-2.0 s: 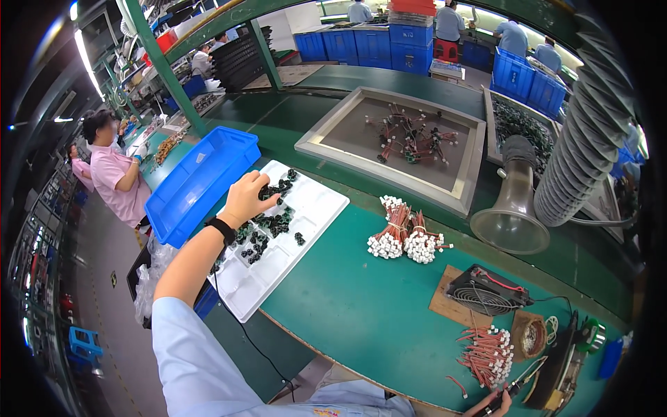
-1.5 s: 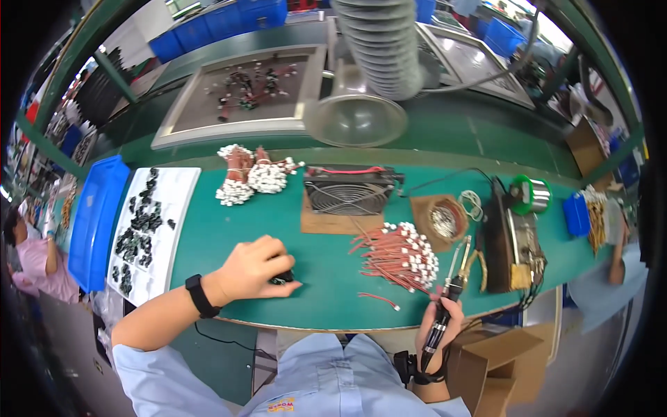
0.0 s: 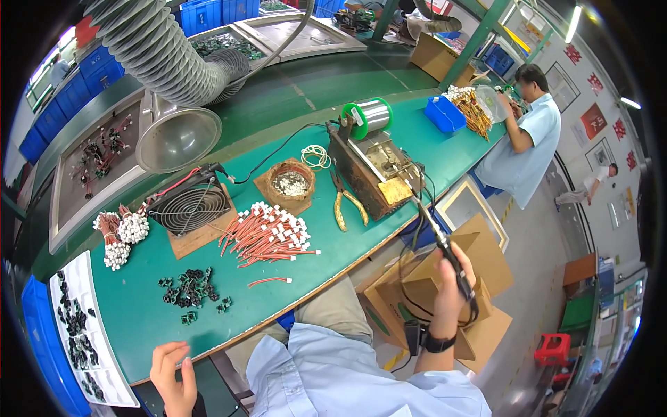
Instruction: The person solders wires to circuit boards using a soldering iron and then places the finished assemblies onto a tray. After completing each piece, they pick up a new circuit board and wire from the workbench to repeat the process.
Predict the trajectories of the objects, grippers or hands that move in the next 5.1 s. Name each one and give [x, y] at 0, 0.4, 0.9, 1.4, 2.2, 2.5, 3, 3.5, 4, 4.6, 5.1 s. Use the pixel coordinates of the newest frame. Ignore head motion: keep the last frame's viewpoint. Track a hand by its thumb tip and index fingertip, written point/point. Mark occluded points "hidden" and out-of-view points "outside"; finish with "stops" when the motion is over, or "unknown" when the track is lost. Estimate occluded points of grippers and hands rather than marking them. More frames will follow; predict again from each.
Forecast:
black soldering iron: [444, 246] [420, 238] [424, 255] [336, 225] [285, 238] [302, 237] [290, 288] [295, 274] [290, 257] [248, 274] [243, 276]
small green circuit board: [224, 304] [224, 304] [224, 304] [224, 304] [224, 304] [224, 304] [224, 304] [224, 304] [233, 308] [236, 330] [237, 330]
red wire with white connector: [270, 279] [270, 279] [270, 279] [270, 279] [270, 279] [280, 265] [278, 319] [271, 314] [270, 307] [242, 327] [238, 324]
left hand: [186, 360]/[186, 352] [194, 364]/[197, 357] [204, 358]/[206, 353] [225, 345]/[223, 337] [280, 319]/[272, 297] [296, 302]/[285, 275] [281, 328]/[274, 321] [251, 321]/[247, 315] [233, 319]/[232, 307] [236, 336]/[244, 322] [235, 334]/[243, 323]
right hand: [445, 259]/[444, 250] [442, 252]/[421, 246] [446, 266]/[429, 261] [339, 241]/[342, 220] [287, 268]/[281, 258] [291, 271]/[293, 261] [295, 326]/[292, 316] [288, 315]/[293, 307] [284, 309]/[296, 285] [253, 336]/[258, 309] [250, 331]/[249, 313]

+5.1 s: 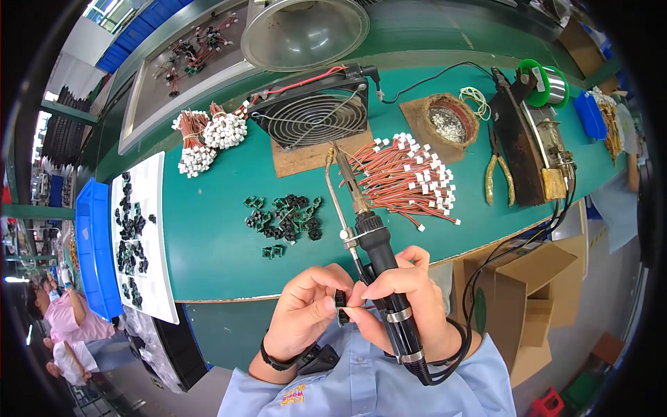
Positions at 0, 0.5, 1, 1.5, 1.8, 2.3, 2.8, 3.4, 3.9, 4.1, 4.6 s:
black soldering iron: [372, 234] [372, 231] [372, 231] [372, 231] [372, 231] [392, 223] [396, 218] [418, 299] [404, 306] stops
small green circuit board: [341, 306] [344, 306] [347, 304] [351, 303] [353, 305] [359, 293] [355, 292] [319, 257] [317, 258] [318, 259] [323, 260]
red wire with white connector: [350, 306] [350, 307] [352, 306] [354, 306] [354, 307] [369, 293] [373, 285] [359, 231] stops
left hand: [331, 301]/[344, 287] [331, 300]/[342, 285] [333, 301]/[341, 287] [336, 302]/[344, 286] [335, 305]/[343, 289] [351, 305]/[349, 287] [349, 295]/[352, 288] [322, 255]/[320, 259] [322, 257]/[321, 260] [321, 258]/[320, 262] [327, 259]/[325, 262]
right hand: [354, 305]/[370, 294] [350, 307]/[377, 289] [353, 306]/[377, 289] [355, 306]/[377, 288] [356, 306]/[378, 288] [364, 299]/[384, 276] [365, 294]/[389, 268] [409, 337]/[425, 308] [400, 338]/[406, 320] unknown

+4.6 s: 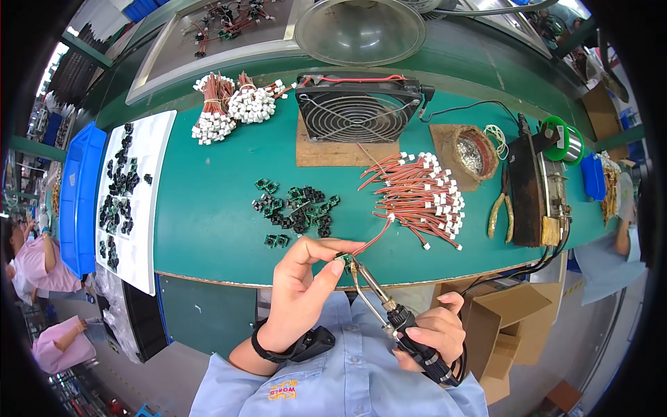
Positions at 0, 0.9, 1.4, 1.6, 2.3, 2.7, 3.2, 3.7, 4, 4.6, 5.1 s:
black soldering iron: [401, 319] [401, 319] [401, 321] [402, 322] [403, 322] [489, 262] [457, 218] [471, 206] [465, 215] [427, 241] [416, 241]
small green circuit board: [347, 262] [346, 262] [345, 263] [347, 264] [347, 264] [347, 275] [326, 282] [342, 282] [353, 283] [361, 287] [359, 287]
red wire with white connector: [374, 240] [373, 240] [374, 240] [375, 241] [377, 243] [389, 255] [360, 266] [370, 267] [379, 266] [382, 286] [377, 284]
red wire with white connector: [415, 232] [415, 232] [415, 232] [415, 232] [415, 232] [415, 232] [415, 232] [426, 226] [422, 235] [380, 301] [370, 303]
left hand: [339, 260]/[336, 263] [339, 261]/[334, 264] [339, 264]/[334, 264] [340, 264]/[335, 265] [341, 265]/[336, 266] [334, 267]/[331, 269] [314, 276]/[313, 278] [333, 278]/[331, 279] [348, 282]/[347, 277] [352, 282]/[360, 265] [344, 283]/[361, 263]
right hand: [392, 348]/[405, 332] [391, 350]/[407, 331] [392, 352]/[407, 333] [393, 353]/[410, 334] [393, 354]/[410, 333] [469, 280]/[496, 259] [429, 243]/[443, 228] [431, 223]/[441, 220] [421, 255]/[459, 237] [383, 303]/[421, 281] [376, 304]/[410, 285]

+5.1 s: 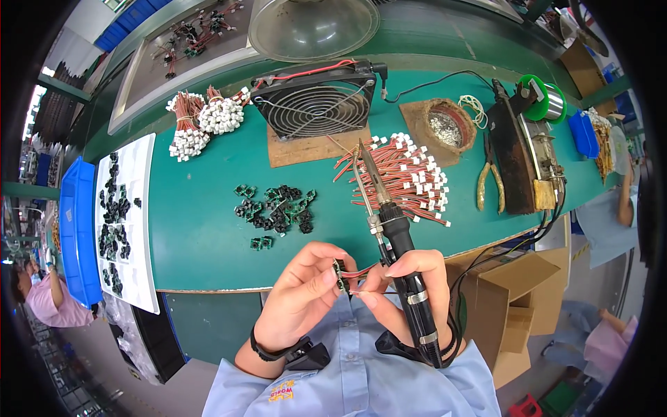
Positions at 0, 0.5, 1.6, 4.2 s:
black soldering iron: [394, 223] [382, 224] [380, 223] hidden
right hand: [364, 293]/[393, 269] [351, 299]/[381, 273] [353, 297]/[381, 272] unknown

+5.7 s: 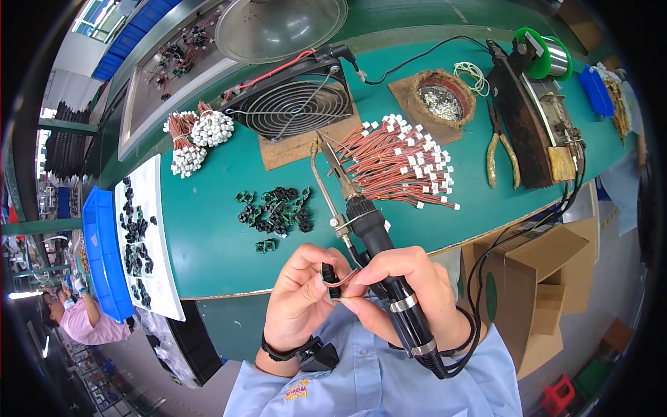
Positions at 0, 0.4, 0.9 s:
black soldering iron: [364, 217] [362, 220] [383, 208]
red wire with white connector: [351, 274] [351, 277] [360, 256]
red wire with white connector: [343, 299] [344, 300] [371, 279]
left hand: [318, 280]/[328, 258] [316, 281]/[329, 262] [332, 281]/[339, 265]
right hand: [346, 302]/[367, 272] [347, 303]/[366, 275] [362, 289]/[382, 256]

